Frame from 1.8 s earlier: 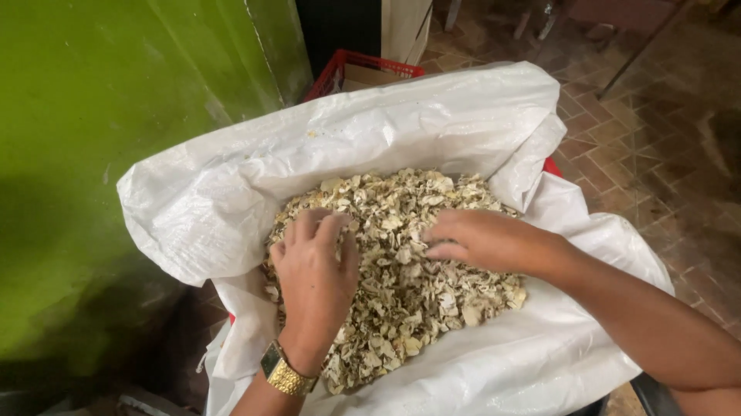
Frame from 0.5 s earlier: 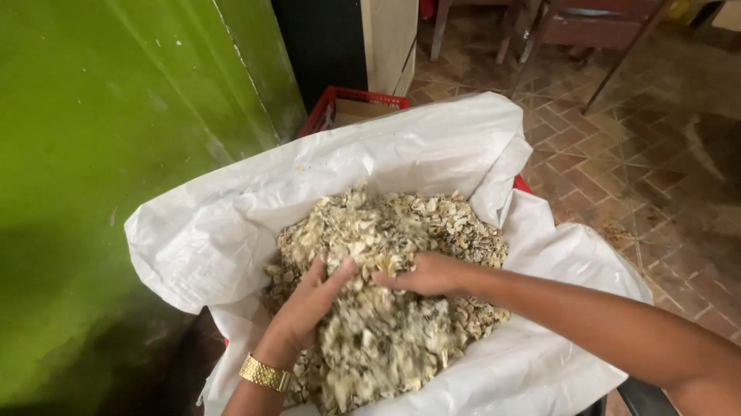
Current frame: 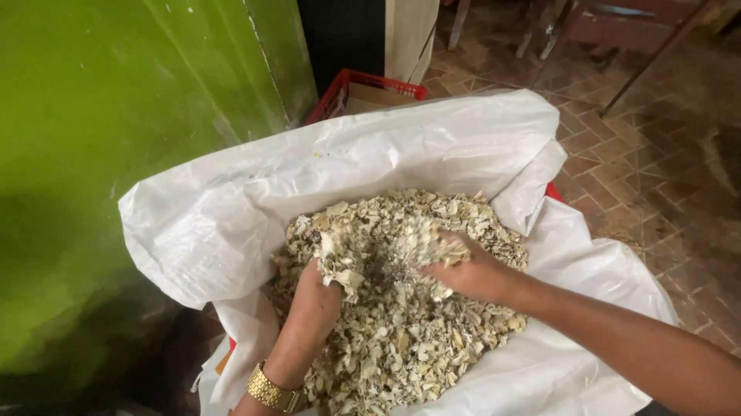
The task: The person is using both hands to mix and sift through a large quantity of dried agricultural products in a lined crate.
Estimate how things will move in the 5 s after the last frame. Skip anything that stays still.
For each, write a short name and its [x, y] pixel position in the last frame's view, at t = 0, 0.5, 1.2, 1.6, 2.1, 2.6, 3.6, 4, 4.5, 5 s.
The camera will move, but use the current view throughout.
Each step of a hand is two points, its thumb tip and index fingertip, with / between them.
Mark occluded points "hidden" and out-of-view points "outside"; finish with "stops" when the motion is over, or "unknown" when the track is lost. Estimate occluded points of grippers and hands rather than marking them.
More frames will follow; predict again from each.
left hand: [360, 285]/[345, 268] [340, 280]/[343, 266] [309, 265]/[310, 275] [313, 294]/[308, 287] [341, 319]/[334, 307] [340, 286]/[339, 271] [346, 242]/[334, 227] [324, 228]/[297, 215] [301, 200]/[298, 221] [325, 216]/[317, 231]
right hand: [427, 274]/[436, 241] [426, 278]/[413, 252] [367, 378]/[332, 357] [441, 324]/[399, 297] [428, 299]/[402, 295] [442, 300]/[396, 257] [446, 284]/[408, 275] [423, 217]/[412, 205] [399, 187]/[401, 191] [399, 209]/[405, 212]

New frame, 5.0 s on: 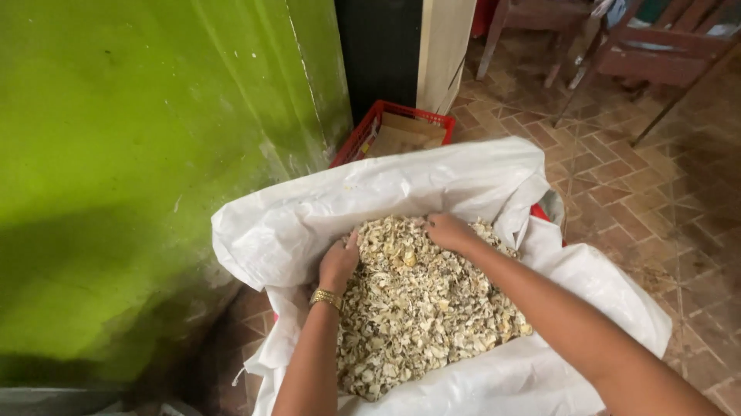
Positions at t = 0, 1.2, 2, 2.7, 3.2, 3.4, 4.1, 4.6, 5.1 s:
left hand: [355, 231]/[347, 244] [393, 276]/[385, 255] [361, 250]/[343, 246] [372, 250]/[369, 246] [370, 307]/[367, 295] [377, 316]/[370, 291] [383, 295]/[382, 269] [381, 298]/[378, 282] [375, 265]/[361, 280]
right hand: [418, 227]/[424, 229] [417, 275]/[407, 250] [437, 230]/[429, 218] [433, 255]/[432, 231] [431, 274]/[437, 260] [406, 273]/[425, 253] [399, 277]/[419, 287] [426, 277]/[430, 244] [406, 266]/[427, 236]

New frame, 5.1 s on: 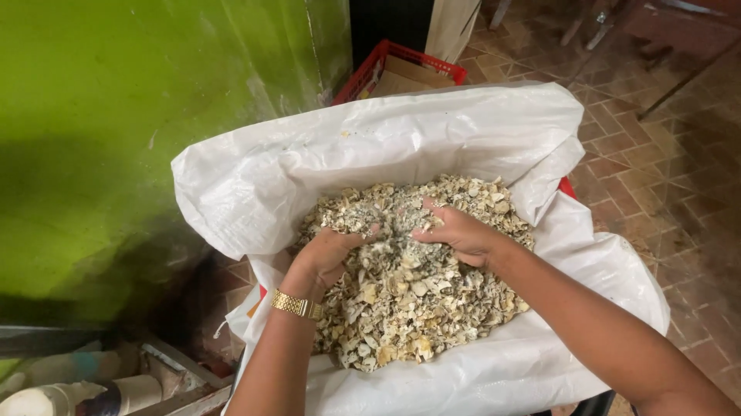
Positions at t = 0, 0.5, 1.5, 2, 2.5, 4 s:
left hand: [364, 231]/[349, 244] [361, 218]/[333, 228] [359, 226]/[334, 223] [359, 220]/[339, 217] [349, 211]/[325, 215] [346, 225]/[335, 210]
right hand: [401, 237]/[425, 205] [423, 199]/[443, 202] [429, 219]/[423, 211] [426, 201]/[438, 230] [396, 280]/[378, 258] [403, 254]/[389, 254]

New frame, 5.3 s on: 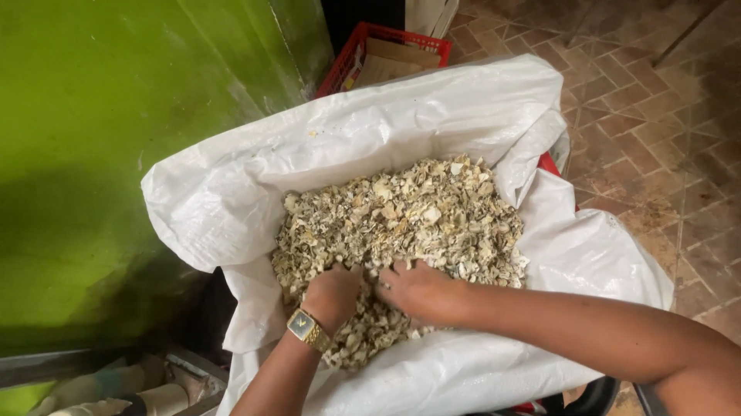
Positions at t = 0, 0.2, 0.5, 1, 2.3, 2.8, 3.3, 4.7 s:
left hand: [350, 289]/[351, 276] [346, 287]/[346, 280] [362, 292]/[368, 273] [362, 255]/[357, 220] [353, 215]/[352, 237] [346, 236]/[333, 246] [399, 330]/[371, 295] [355, 261]/[347, 225]
right hand: [424, 322]/[400, 295] [420, 314]/[398, 263] [429, 286]/[397, 273] [410, 245]/[378, 197] [380, 230]/[369, 230] [407, 313]/[385, 293] [439, 302]/[413, 264] [406, 238]/[370, 226]

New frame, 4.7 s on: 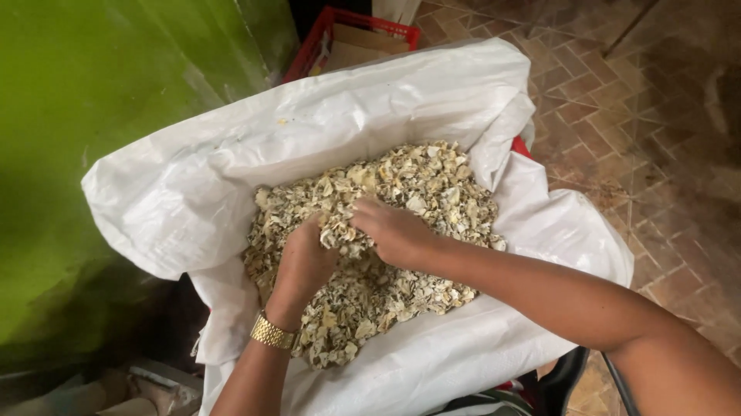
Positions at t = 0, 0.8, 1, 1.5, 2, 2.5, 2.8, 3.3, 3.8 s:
left hand: [333, 254]/[324, 217] [322, 251]/[321, 240] [313, 253]/[309, 241] [305, 256]/[314, 203] [485, 223]/[491, 195] [336, 260]/[340, 272] [380, 323]/[356, 281] [365, 290]/[364, 278] [349, 247]/[337, 224]
right hand: [386, 228]/[348, 217] [381, 240]/[374, 236] [376, 255]/[371, 243] [360, 253]/[319, 239] [391, 223]/[342, 190] [388, 255]/[379, 254] [380, 288]/[375, 256] [365, 278]/[354, 233] [387, 225]/[350, 195]

